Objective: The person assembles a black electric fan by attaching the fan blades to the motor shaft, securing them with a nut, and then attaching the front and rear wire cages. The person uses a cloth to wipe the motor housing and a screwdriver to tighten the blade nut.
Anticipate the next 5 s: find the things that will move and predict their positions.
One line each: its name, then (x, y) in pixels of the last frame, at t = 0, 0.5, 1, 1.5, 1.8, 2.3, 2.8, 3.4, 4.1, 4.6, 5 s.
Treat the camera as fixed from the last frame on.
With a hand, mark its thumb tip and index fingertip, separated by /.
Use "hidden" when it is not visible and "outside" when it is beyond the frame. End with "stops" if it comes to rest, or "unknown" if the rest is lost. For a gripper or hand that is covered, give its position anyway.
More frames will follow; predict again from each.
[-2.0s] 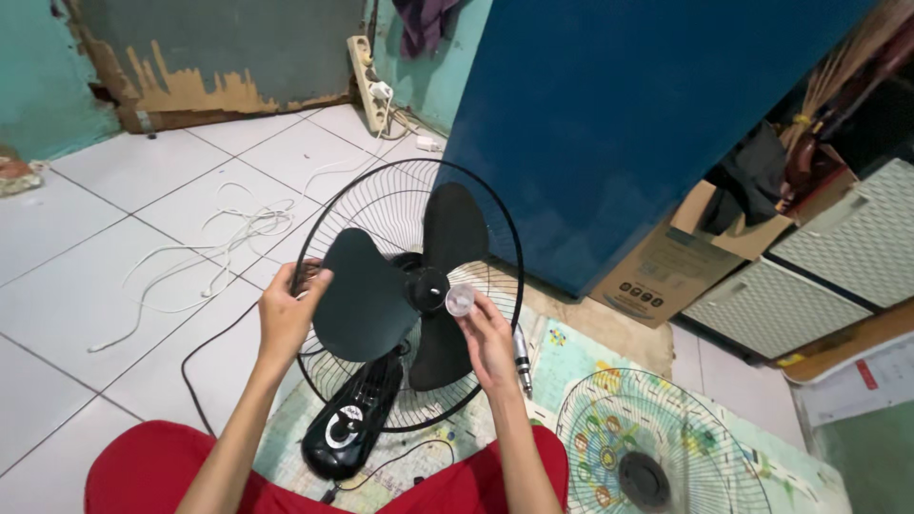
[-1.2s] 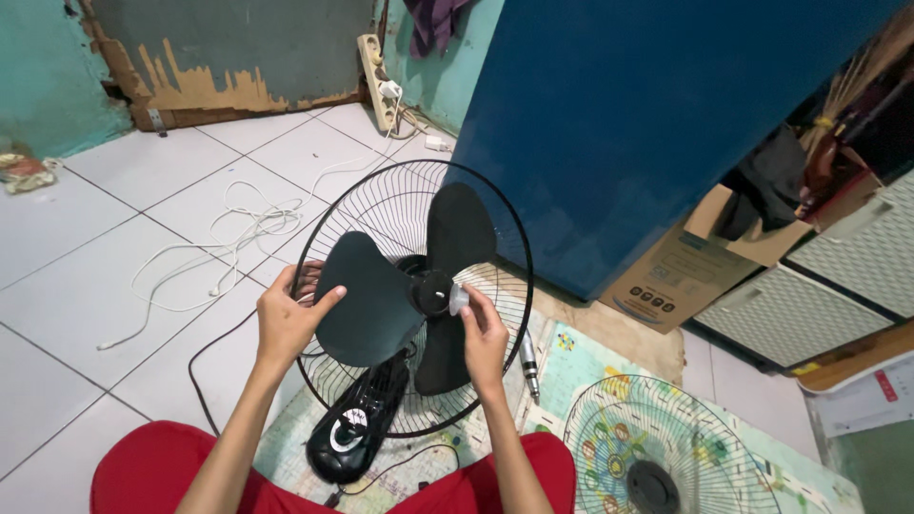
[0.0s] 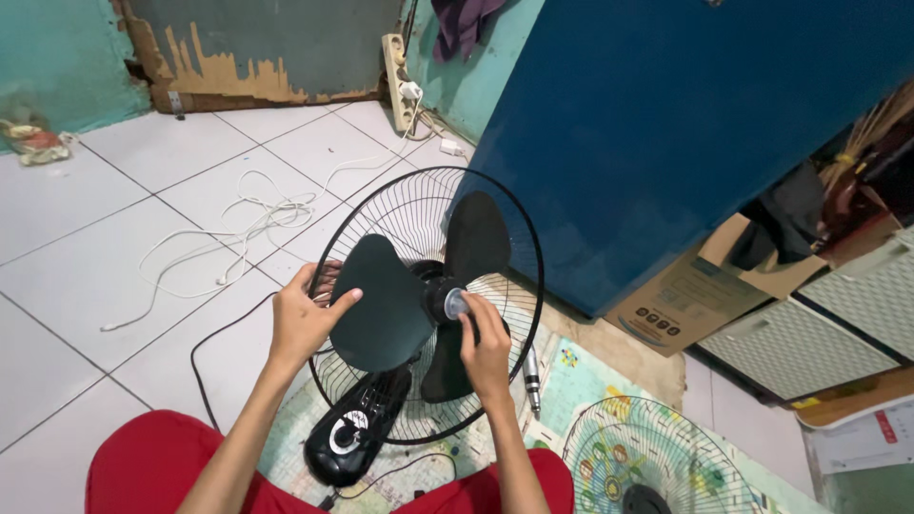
right hand: (464, 317)/(465, 296) (457, 323)/(461, 291) (448, 307)/(468, 306) (451, 311)/(477, 312) (454, 325)/(464, 308) (448, 332)/(457, 310) (454, 334)/(457, 321) (461, 321)/(469, 309) (466, 330)/(464, 300) stops

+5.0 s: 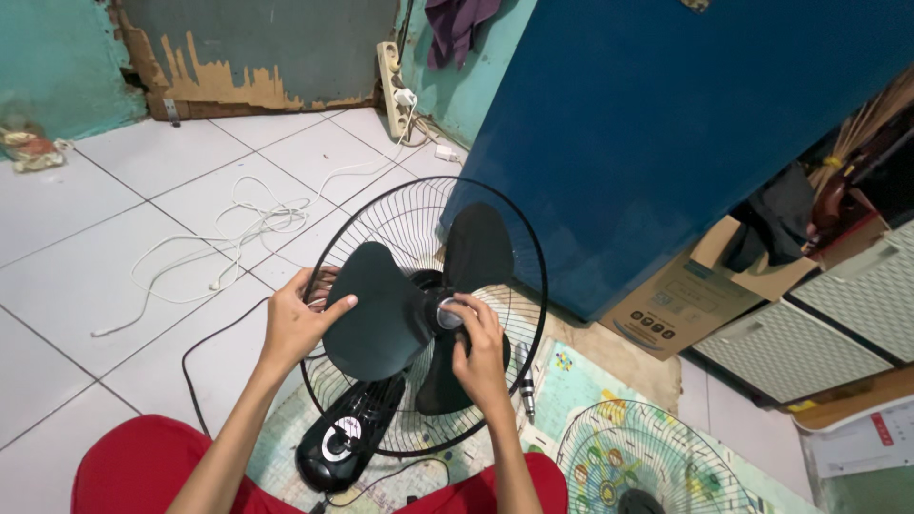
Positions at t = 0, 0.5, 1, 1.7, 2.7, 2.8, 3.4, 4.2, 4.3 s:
clear plastic blade nut: (450, 313) (450, 314) (450, 311) (439, 302) (438, 299) stops
black fan body with rear wire cage: (418, 323) (418, 323) (418, 321) (412, 315) (413, 312) stops
black three-blade fan propeller: (434, 310) (434, 311) (434, 309) (428, 301) (428, 296) stops
left hand: (353, 299)/(339, 273) (351, 300)/(337, 275) (350, 298)/(336, 273) (329, 292)/(325, 269) (322, 268)/(308, 246) (329, 271)/(317, 253) (349, 275)/(335, 276) (345, 273)/(331, 272) (342, 270)/(328, 267)
right hand: (455, 328)/(458, 305) (453, 325)/(458, 308) (446, 316)/(461, 308) (435, 312)/(452, 307) (437, 307)/(444, 290) (437, 307)/(444, 289) (437, 297)/(449, 294) (485, 310)/(496, 294) (522, 325)/(531, 317)

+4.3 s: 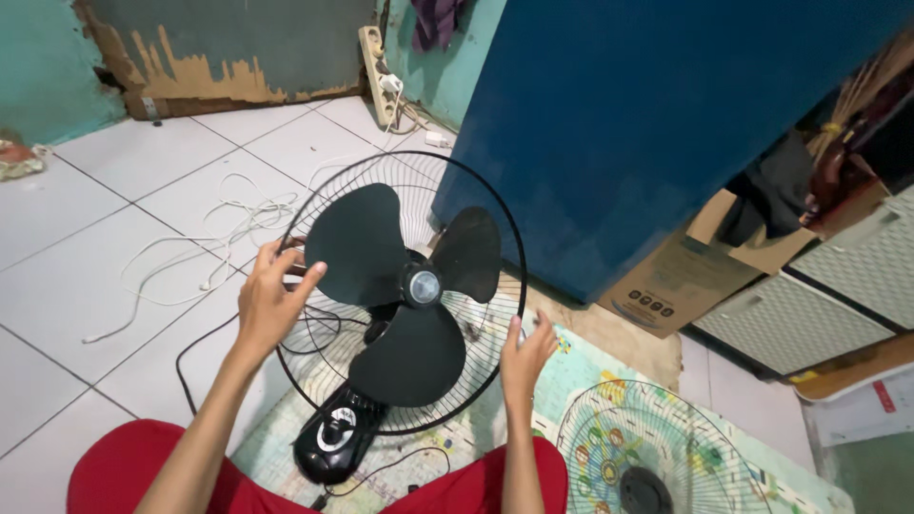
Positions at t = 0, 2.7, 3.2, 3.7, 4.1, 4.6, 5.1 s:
clear plastic blade nut: (423, 286) hidden hidden (400, 281) (411, 286) stops
black fan body with rear wire cage: (397, 300) hidden hidden (371, 289) (379, 300) stops
black three-blade fan propeller: (417, 284) hidden hidden (396, 277) (406, 285) stops
front wire cage with SEKAI badge: (654, 475) (761, 439) (660, 446) (694, 426) (597, 308) (454, 290) (436, 297)
right hand: (511, 314)/(520, 305) outside outside outside (643, 439)/(639, 421) (513, 393)/(508, 380) (525, 375)/(520, 359)

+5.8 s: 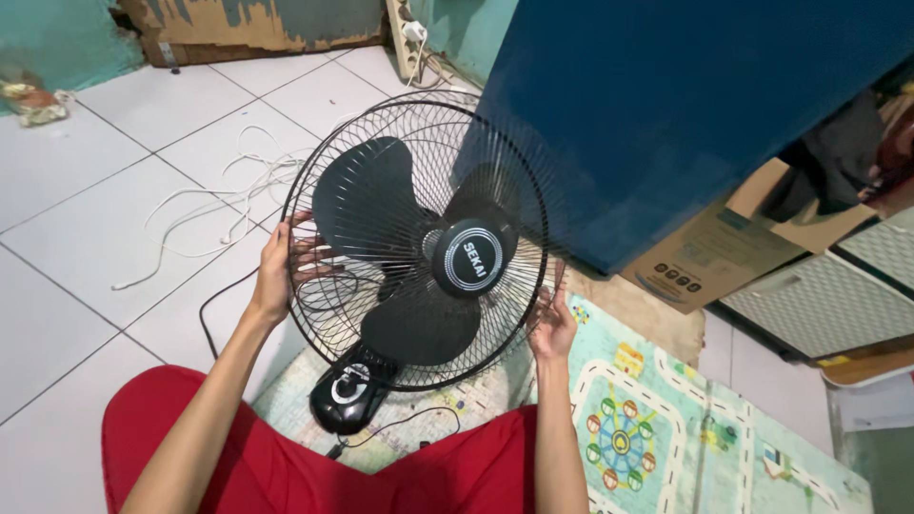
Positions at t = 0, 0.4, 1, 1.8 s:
right hand: (559, 299)/(559, 276) (558, 296)/(553, 279) (557, 289)/(553, 266) (557, 286)/(558, 256)

